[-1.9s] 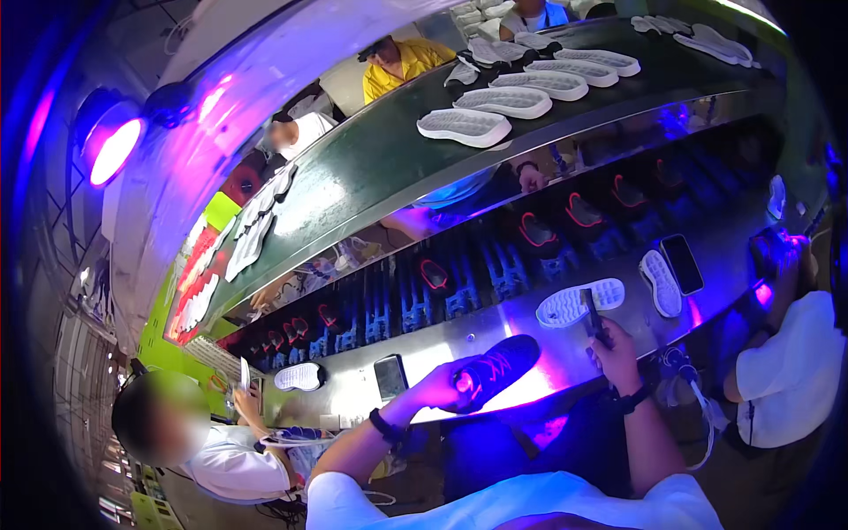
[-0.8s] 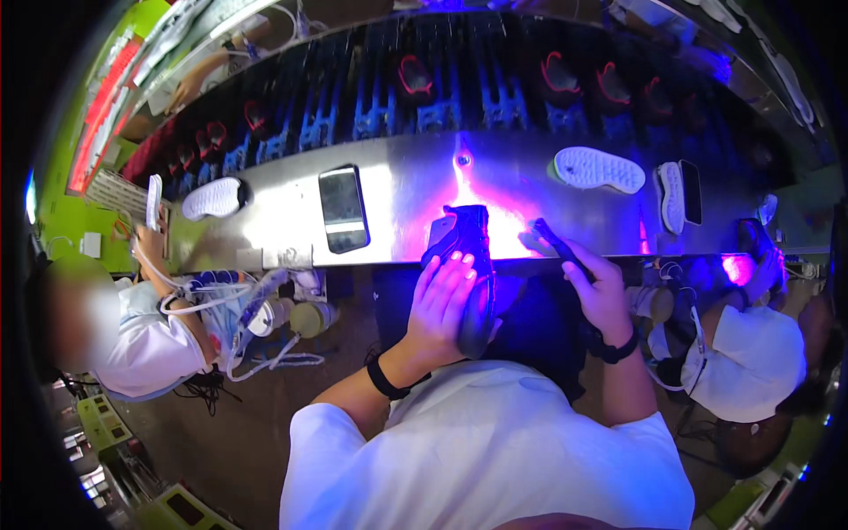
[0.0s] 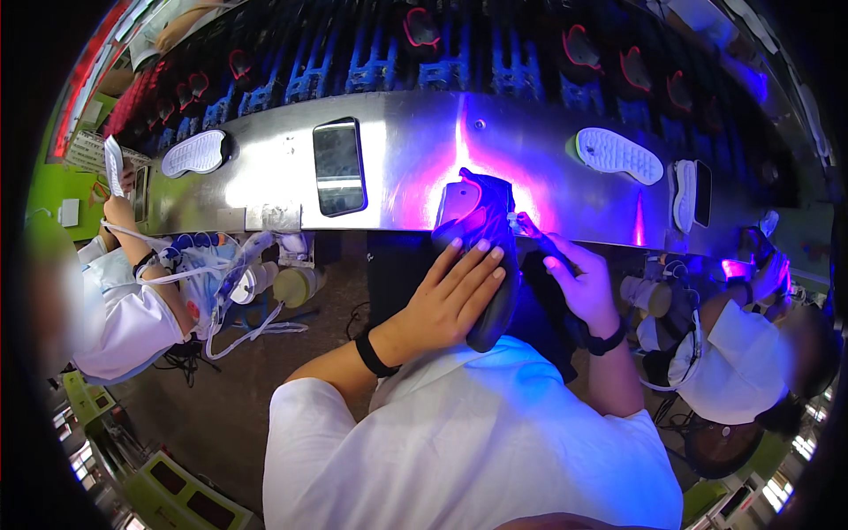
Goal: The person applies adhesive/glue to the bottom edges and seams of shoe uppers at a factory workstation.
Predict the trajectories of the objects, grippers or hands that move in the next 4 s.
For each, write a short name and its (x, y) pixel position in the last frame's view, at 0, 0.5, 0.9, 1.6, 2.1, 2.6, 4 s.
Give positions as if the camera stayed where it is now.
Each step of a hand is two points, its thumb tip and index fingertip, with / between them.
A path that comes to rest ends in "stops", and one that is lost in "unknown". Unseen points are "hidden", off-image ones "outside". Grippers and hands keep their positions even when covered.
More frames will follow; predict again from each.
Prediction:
glue brush with hose: (541, 238) (550, 251) (566, 276) (619, 286) (632, 192) (642, 183) (613, 267)
black shoe upper with red trim: (477, 249) (483, 248) (493, 245) (551, 218) (550, 159) (552, 195) (547, 214)
left hand: (483, 299)/(497, 270) (493, 298)/(505, 254) (515, 295)/(526, 235) (579, 246)/(585, 180) (551, 202)/(558, 109) (537, 265)/(552, 164) (570, 214)/(553, 181)
right hand: (545, 260)/(545, 233) (557, 275)/(551, 246) (572, 301)/(565, 270) (613, 312)/(627, 281) (636, 224)/(642, 187) (640, 210)/(642, 175) (623, 291)/(619, 262)

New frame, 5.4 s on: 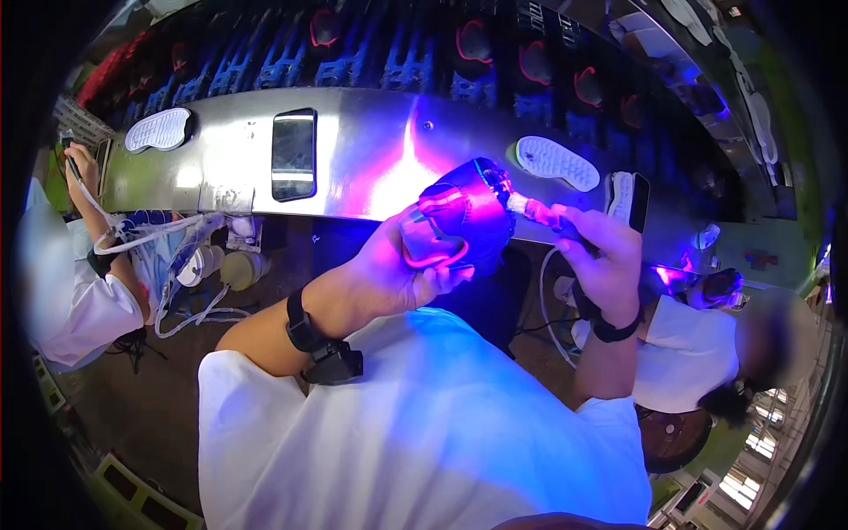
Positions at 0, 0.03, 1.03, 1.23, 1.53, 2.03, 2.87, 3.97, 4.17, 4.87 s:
glue brush with hose: (541, 213) (540, 216) (516, 235) (555, 225) (560, 213) (578, 228) (593, 229) (492, 219) (496, 260) (506, 259)
black shoe upper with red trim: (461, 219) (461, 220) (501, 110) (410, 33) (401, 31) (387, 28) stops
black shoe upper with red trim: (534, 61) (534, 61) (534, 61) (534, 61) (534, 61) (520, 45) (470, 189) (438, 233) (438, 235) (449, 233)
left hand: (434, 204)/(483, 227) (436, 210)/(486, 234) (457, 105)/(448, 76) (415, 31)/(389, 30) (420, 1)/outside (518, 49)/(479, 30) (478, 207)/(493, 168) (442, 281)/(452, 249) (440, 280)/(452, 251) (459, 283)/(472, 238)
right hand: (557, 242)/(560, 206) (554, 244)/(558, 208) (519, 255)/(525, 230) (541, 247)/(547, 226) (548, 238)/(555, 220) (564, 250)/(571, 233) (577, 251)/(589, 227) (497, 237)/(495, 218) (500, 274)/(496, 251) (511, 280)/(507, 255)

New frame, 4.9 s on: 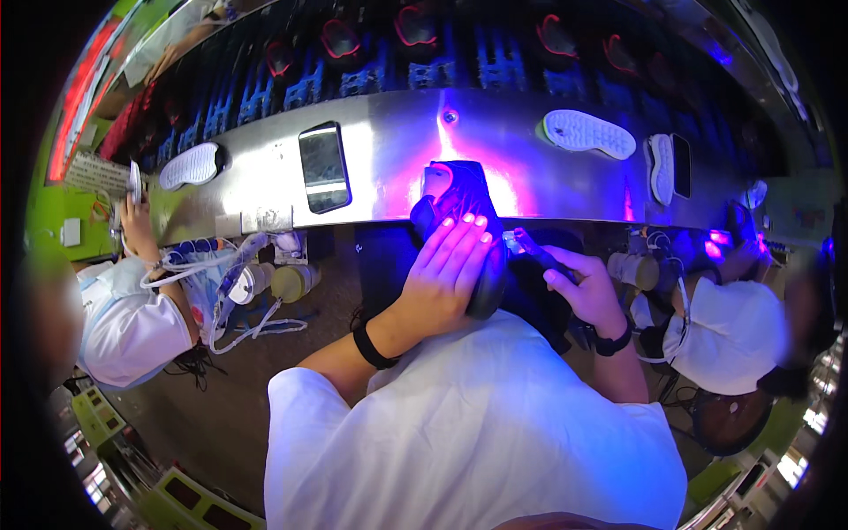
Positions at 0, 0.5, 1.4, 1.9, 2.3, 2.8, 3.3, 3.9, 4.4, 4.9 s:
glue brush with hose: (537, 252) (560, 270) (591, 176) (595, 164) (604, 194) (578, 211) (555, 189) (609, 267) (603, 221) (567, 195)
black shoe upper with red trim: (462, 232) (492, 225) (499, 134) (514, 172) (554, 227) (534, 234) (516, 215) (533, 215) (510, 225) (486, 212)
left hand: (483, 285)/(487, 233) (517, 265)/(518, 206) (526, 174)/(509, 95) (507, 233)/(498, 136) (546, 275)/(543, 179) (538, 231)/(538, 208) (512, 200)/(515, 186) (522, 179)/(521, 175) (471, 182)/(502, 209) (457, 206)/(511, 240)
right hand: (544, 275)/(538, 248) (562, 294)/(557, 265) (583, 210)/(589, 178) (601, 188)/(601, 155) (608, 223)/(607, 189) (580, 234)/(580, 207) (565, 216)/(563, 188) (610, 291)/(609, 262) (617, 250)/(615, 213) (577, 220)/(571, 184)

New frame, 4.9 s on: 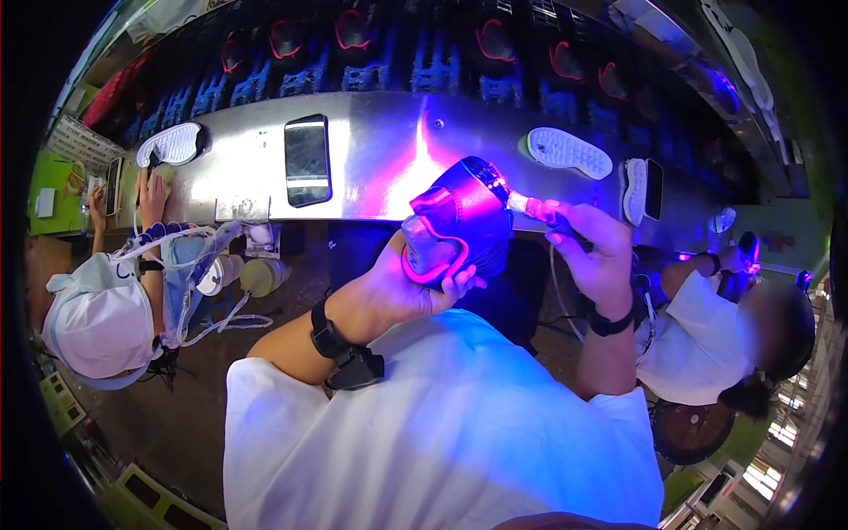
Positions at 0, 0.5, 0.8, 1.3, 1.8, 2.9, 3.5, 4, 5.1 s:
glue brush with hose: (542, 212) (557, 202) (539, 225) (578, 214) (590, 188) (590, 202) (542, 226) (494, 209) (516, 259)
black shoe upper with red trim: (460, 223) (520, 237) (533, 187) (414, 52) (392, 28) stops
black shoe upper with red trim: (566, 61) (566, 61) (566, 61) (566, 61) (566, 61) (475, 179) (473, 233) (431, 240) (475, 247)
left hand: (429, 214)/(481, 252) (484, 203)/(511, 190) (504, 197)/(505, 135) (436, 38)/(418, 38) (530, 34)/(509, 14) (486, 209)/(484, 154) (472, 262)/(461, 197) (441, 284)/(453, 254) (465, 287)/(480, 242)
right hand: (549, 237)/(547, 202) (555, 225)/(560, 196) (531, 246)/(540, 215) (565, 240)/(569, 221) (575, 207)/(579, 192) (581, 224)/(590, 201) (545, 246)/(547, 217) (500, 224)/(497, 201) (522, 280)/(516, 252)

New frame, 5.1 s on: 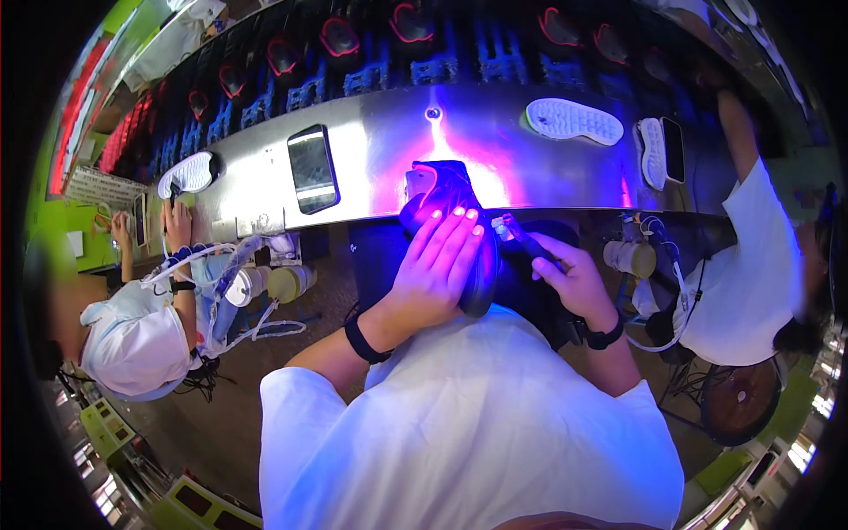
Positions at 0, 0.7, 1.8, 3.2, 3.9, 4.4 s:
glue brush with hose: (526, 241) (539, 248) (571, 261) (587, 156) (567, 220) (547, 214)
black shoe upper with red trim: (453, 232) (467, 228) (500, 209) (527, 183) (518, 211) (485, 193)
left hand: (472, 277)/(477, 227) (485, 264)/(490, 210) (525, 224)/(513, 170) (515, 255)/(512, 154) (523, 231)/(518, 187) (481, 193)/(479, 167)
right hand: (534, 263)/(525, 234) (548, 273)/(537, 244) (564, 290)/(564, 256) (596, 190)/(591, 150) (570, 247)/(568, 211) (556, 239)/(545, 203)

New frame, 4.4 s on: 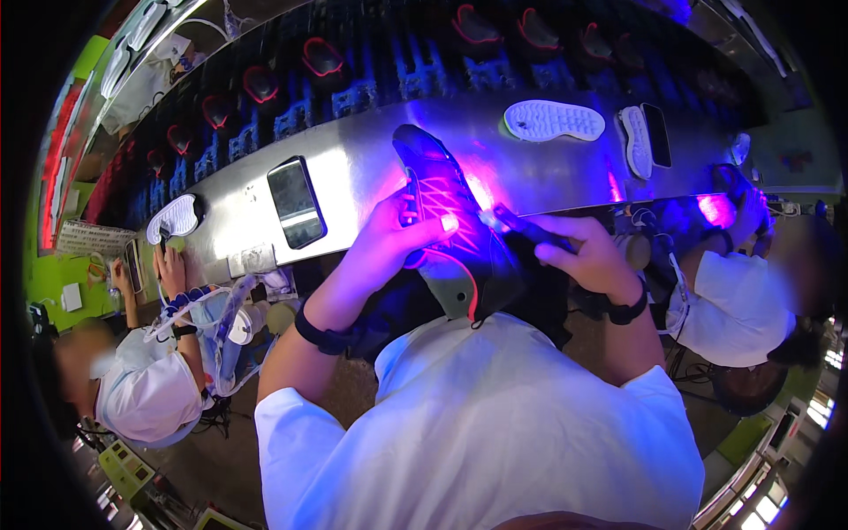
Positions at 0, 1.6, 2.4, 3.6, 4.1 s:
glue brush with hose: (525, 228) (524, 214) (590, 161) (543, 207) (594, 246)
black shoe upper with red trim: (453, 225) (449, 233) (492, 206) (467, 212) (471, 206)
left hand: (451, 223)/(449, 190) (404, 225)/(476, 250) (498, 274)/(490, 166) (480, 263)/(463, 170) (435, 213)/(481, 192)
right hand: (537, 253)/(521, 218) (538, 237)/(525, 199) (599, 188)/(599, 145) (551, 230)/(547, 191) (603, 276)/(605, 231)

